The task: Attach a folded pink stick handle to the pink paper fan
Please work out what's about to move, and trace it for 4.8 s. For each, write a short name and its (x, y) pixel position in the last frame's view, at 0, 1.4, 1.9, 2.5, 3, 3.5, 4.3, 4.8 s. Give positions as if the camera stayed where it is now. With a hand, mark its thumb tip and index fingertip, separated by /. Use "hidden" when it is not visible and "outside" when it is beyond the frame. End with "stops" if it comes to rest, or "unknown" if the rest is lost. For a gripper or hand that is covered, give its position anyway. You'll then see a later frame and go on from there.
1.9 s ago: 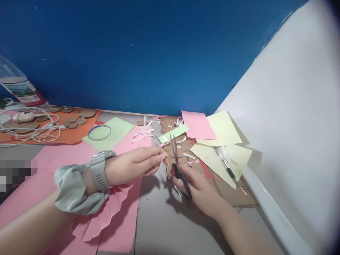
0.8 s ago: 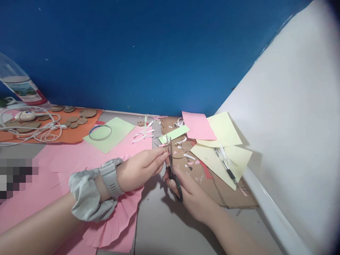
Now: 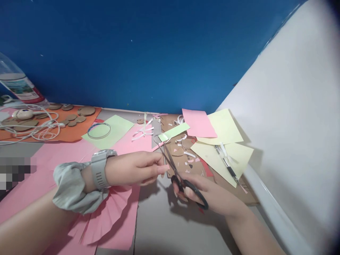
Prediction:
black-handled scissors: (177, 176) (181, 187) (184, 160) (180, 168) (173, 174) stops
pink pleated paper fan with handle: (105, 209) (97, 211) (102, 213) (113, 201) (107, 191) stops
left hand: (170, 168)/(156, 176) (162, 184)/(171, 181) (167, 179)/(174, 163) (165, 176)/(151, 188) (156, 173)/(149, 181) stops
right hand: (180, 188)/(177, 195) (183, 202)/(186, 203) (175, 176)/(175, 174) (173, 177)/(178, 180) (179, 185)/(185, 185) stops

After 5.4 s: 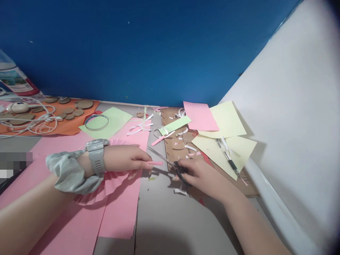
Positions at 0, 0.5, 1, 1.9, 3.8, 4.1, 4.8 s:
black-handled scissors: (172, 165) (190, 148) (190, 147) (181, 166) hidden hidden (180, 163)
pink pleated paper fan with handle: (107, 183) (110, 184) (110, 189) (140, 215) (138, 216) (138, 216) (136, 213)
left hand: (155, 166)/(151, 175) (157, 161)/(150, 167) (165, 143)/(158, 161) (179, 152)/(174, 171) (177, 150)/(176, 170) (177, 149)/(175, 170) (174, 142)/(169, 167)
right hand: (181, 172)/(187, 178) (197, 153)/(199, 153) (183, 157)/(178, 159) (180, 173)/(169, 178) unknown

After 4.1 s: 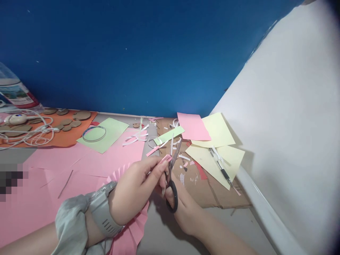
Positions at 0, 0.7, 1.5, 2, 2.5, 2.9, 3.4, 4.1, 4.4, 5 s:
black-handled scissors: hidden (172, 174) (171, 174) (168, 173) (169, 175) (168, 174) (167, 172) (170, 169) (169, 178) (164, 185)
pink pleated paper fan with handle: (129, 230) (127, 226) (120, 226) (120, 224) (123, 223) (120, 224) (121, 223) (120, 221) (103, 218) (89, 217)
left hand: (168, 161)/(166, 181) (165, 155)/(160, 178) (164, 154)/(157, 174) (167, 158)/(164, 176) (167, 159)/(164, 174) (165, 159)/(160, 173) (166, 159)/(160, 173) (165, 159)/(162, 171) (160, 165)/(153, 178) (151, 175)/(145, 176)

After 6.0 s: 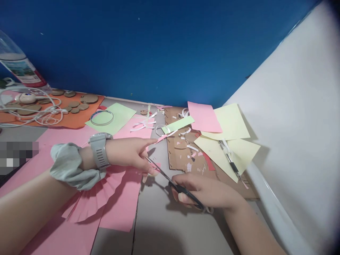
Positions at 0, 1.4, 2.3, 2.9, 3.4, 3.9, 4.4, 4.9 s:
black-handled scissors: (174, 184) (173, 185) (171, 183) (180, 176) (190, 142) (189, 143) (189, 143) (195, 141)
pink pleated paper fan with handle: (98, 197) (95, 197) (94, 196) (97, 183) (99, 177) (117, 189) (131, 185) (164, 205)
left hand: (158, 176)/(161, 141) (158, 179)/(160, 146) (157, 177)/(162, 144) (156, 158)/(158, 149) (154, 121)/(149, 138) (107, 76)/(108, 97) (132, 107)/(133, 120) (158, 134)/(161, 147)
right hand: (175, 199)/(181, 200) (173, 202)/(180, 202) (171, 199)/(182, 199) (178, 186)/(178, 189) (197, 150)/(197, 147) (195, 150)/(197, 142) (199, 149)/(200, 143) (162, 179)/(172, 181)

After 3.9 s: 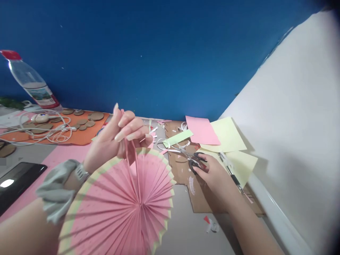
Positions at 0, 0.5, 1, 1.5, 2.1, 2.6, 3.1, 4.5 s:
pink pleated paper fan with handle: (125, 205) (135, 202) (168, 222) (168, 226) (166, 218) (157, 210) (156, 189) hidden
left hand: (117, 105)/(120, 125) (135, 126)/(137, 139) (160, 150)/(163, 163) (165, 154)/(169, 168) (173, 165)/(173, 174) (158, 149)/(163, 161) (127, 121)/(148, 144) unknown
right hand: (196, 164)/(197, 156) (199, 162)/(200, 157) (164, 194)/(174, 197) (166, 193)/(173, 199) (168, 185)/(174, 194) (181, 171)/(181, 170) (185, 172)/(182, 159) (189, 161)/(186, 154)

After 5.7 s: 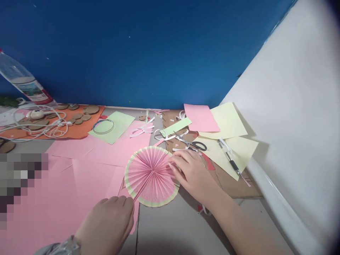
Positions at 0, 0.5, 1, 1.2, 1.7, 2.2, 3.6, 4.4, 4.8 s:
pink pleated paper fan with handle: (152, 176) (142, 164) (186, 160) (174, 148) (169, 149) (149, 159) (138, 175) (136, 175) (135, 175)
left hand: (122, 210)/(125, 218) (136, 198)/(131, 213) (146, 200)/(153, 189) (160, 200)/(162, 187) (130, 177)/(139, 162) (131, 151)/(131, 147) (142, 168)/(145, 169) (144, 171)/(150, 170) (149, 187)/(155, 167)
right hand: (175, 166)/(170, 166) (171, 175)/(173, 183) (165, 205)/(153, 192) (163, 181)/(150, 181) (171, 181)/(174, 212) (173, 167)/(174, 175) (162, 170)/(162, 173) (166, 173)/(161, 176) (161, 171)/(161, 173)

